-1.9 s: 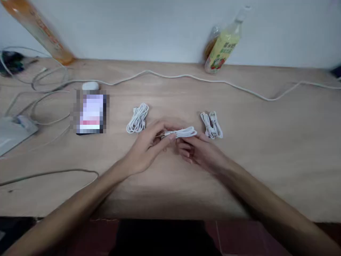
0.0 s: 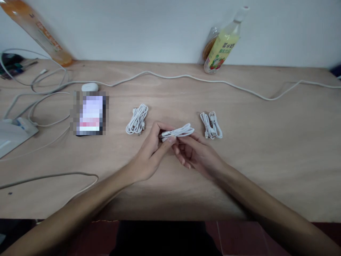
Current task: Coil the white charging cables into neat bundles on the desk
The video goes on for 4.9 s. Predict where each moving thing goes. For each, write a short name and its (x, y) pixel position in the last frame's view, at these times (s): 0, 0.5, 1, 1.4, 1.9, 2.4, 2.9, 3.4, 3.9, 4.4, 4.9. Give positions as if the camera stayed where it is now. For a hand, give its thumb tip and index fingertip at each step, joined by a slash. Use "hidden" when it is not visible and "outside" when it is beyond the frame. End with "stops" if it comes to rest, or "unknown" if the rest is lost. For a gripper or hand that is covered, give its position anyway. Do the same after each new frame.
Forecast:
coiled white charging cable: (137, 118) (137, 118) (137, 118) (137, 118) (137, 118) (137, 118) (137, 118) (137, 118) (137, 118) (137, 118) (120, 109)
left hand: (177, 136)/(175, 134) (179, 139)/(178, 136) (186, 138)/(178, 136) (183, 136)/(179, 135) (179, 137)/(175, 132) (177, 135)/(174, 130) (177, 135)/(171, 130) (182, 137)/(176, 132) (185, 135)/(171, 138) (166, 125)/(164, 115) (129, 105)/(111, 93)
right hand: (173, 136)/(173, 143) (175, 131)/(179, 142) (178, 134)/(181, 146) (181, 132)/(182, 147) (180, 127)/(184, 145) (176, 131)/(178, 142) (172, 138)/(180, 147) (171, 139)/(186, 140) (175, 137)/(175, 140) (175, 139)/(174, 139) (175, 137)/(176, 137)

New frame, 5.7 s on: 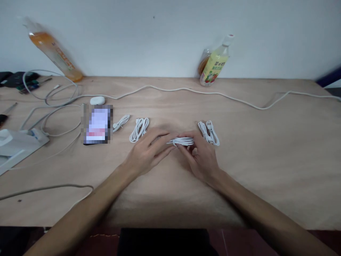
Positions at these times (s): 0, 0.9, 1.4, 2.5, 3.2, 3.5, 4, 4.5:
coiled white charging cable: (180, 142) (174, 139) (176, 141) (177, 134) (179, 133) (180, 133) (181, 137) (181, 144)
left hand: (171, 148)/(180, 137) (175, 143)/(176, 139) (176, 147)/(178, 143) (170, 133)/(172, 132) (176, 143)/(175, 134) (176, 147)/(178, 137) (180, 147)/(182, 143) (184, 157)/(181, 158)
right hand: (177, 142)/(177, 139) (181, 138)/(180, 135) (179, 141)/(182, 141) (187, 129)/(190, 137) (183, 135)/(186, 132) (185, 130)/(188, 131) (185, 127)/(181, 127) (181, 130)/(177, 135)

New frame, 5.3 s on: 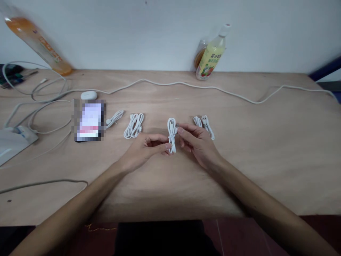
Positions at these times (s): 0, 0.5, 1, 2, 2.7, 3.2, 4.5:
right hand: (175, 128)/(172, 131) (175, 129)/(180, 134) (172, 133)/(170, 125) (172, 133)/(167, 123) (170, 137)/(171, 122) (170, 139)/(173, 121) (171, 136)/(173, 122)

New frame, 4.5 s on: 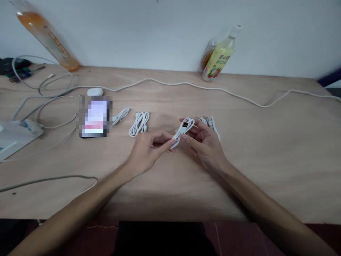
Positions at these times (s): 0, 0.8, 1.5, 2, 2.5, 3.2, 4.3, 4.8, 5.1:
left hand: (178, 142)/(177, 145) (180, 140)/(177, 134) (180, 140)/(180, 132) (180, 140)/(180, 132) (181, 140)/(181, 133) (180, 138)/(179, 135) (178, 139)/(179, 132) (178, 137)/(177, 130) (177, 132)/(176, 133)
right hand: (177, 136)/(179, 122) (177, 135)/(180, 136) (178, 134)/(182, 139) (179, 134)/(185, 137) (180, 133)/(186, 137) (184, 130)/(183, 129) (186, 127)/(188, 136) (187, 127)/(185, 135) (184, 130)/(180, 129)

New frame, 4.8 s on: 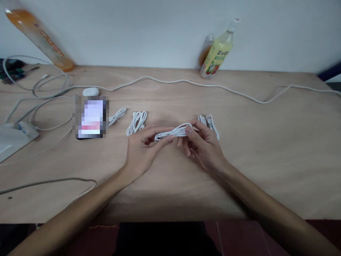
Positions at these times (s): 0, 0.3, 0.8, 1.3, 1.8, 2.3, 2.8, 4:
coiled white charging cable: (173, 132) (173, 132) (173, 134) (172, 133) (176, 137) (174, 135) (182, 129) (207, 122)
left hand: (176, 136)/(175, 129) (175, 131)/(174, 132) (176, 138)/(174, 132) (175, 138)/(172, 132) (180, 146)/(182, 141) (179, 144)/(171, 130) (184, 148)/(177, 130) (169, 134)/(168, 127)
right hand: (184, 125)/(183, 133) (181, 128)/(178, 127) (182, 125)/(181, 132) (185, 125)/(180, 133) (181, 126)/(176, 126) (173, 134)/(172, 132) (180, 127)/(178, 129) (203, 119)/(211, 120)

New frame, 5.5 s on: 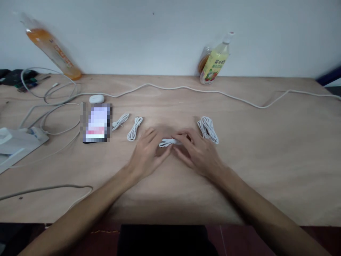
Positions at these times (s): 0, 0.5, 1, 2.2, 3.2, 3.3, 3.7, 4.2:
coiled white charging cable: (170, 143) (173, 139) (176, 136) (168, 134) (174, 138) stops
coiled white charging cable: (121, 122) (123, 118) (132, 121) (130, 127) stops
coiled white charging cable: (135, 129) (135, 129) (141, 123) (138, 128) stops
left hand: (170, 144)/(172, 141) (131, 127)/(132, 119) (139, 124)/(136, 121) (178, 138)/(178, 143) (178, 144)/(180, 139) stops
right hand: (175, 146)/(169, 137) (175, 143)/(173, 142) (177, 141)/(176, 143) (174, 138)/(174, 158) (176, 135)/(176, 138) (175, 136)/(176, 140) stops

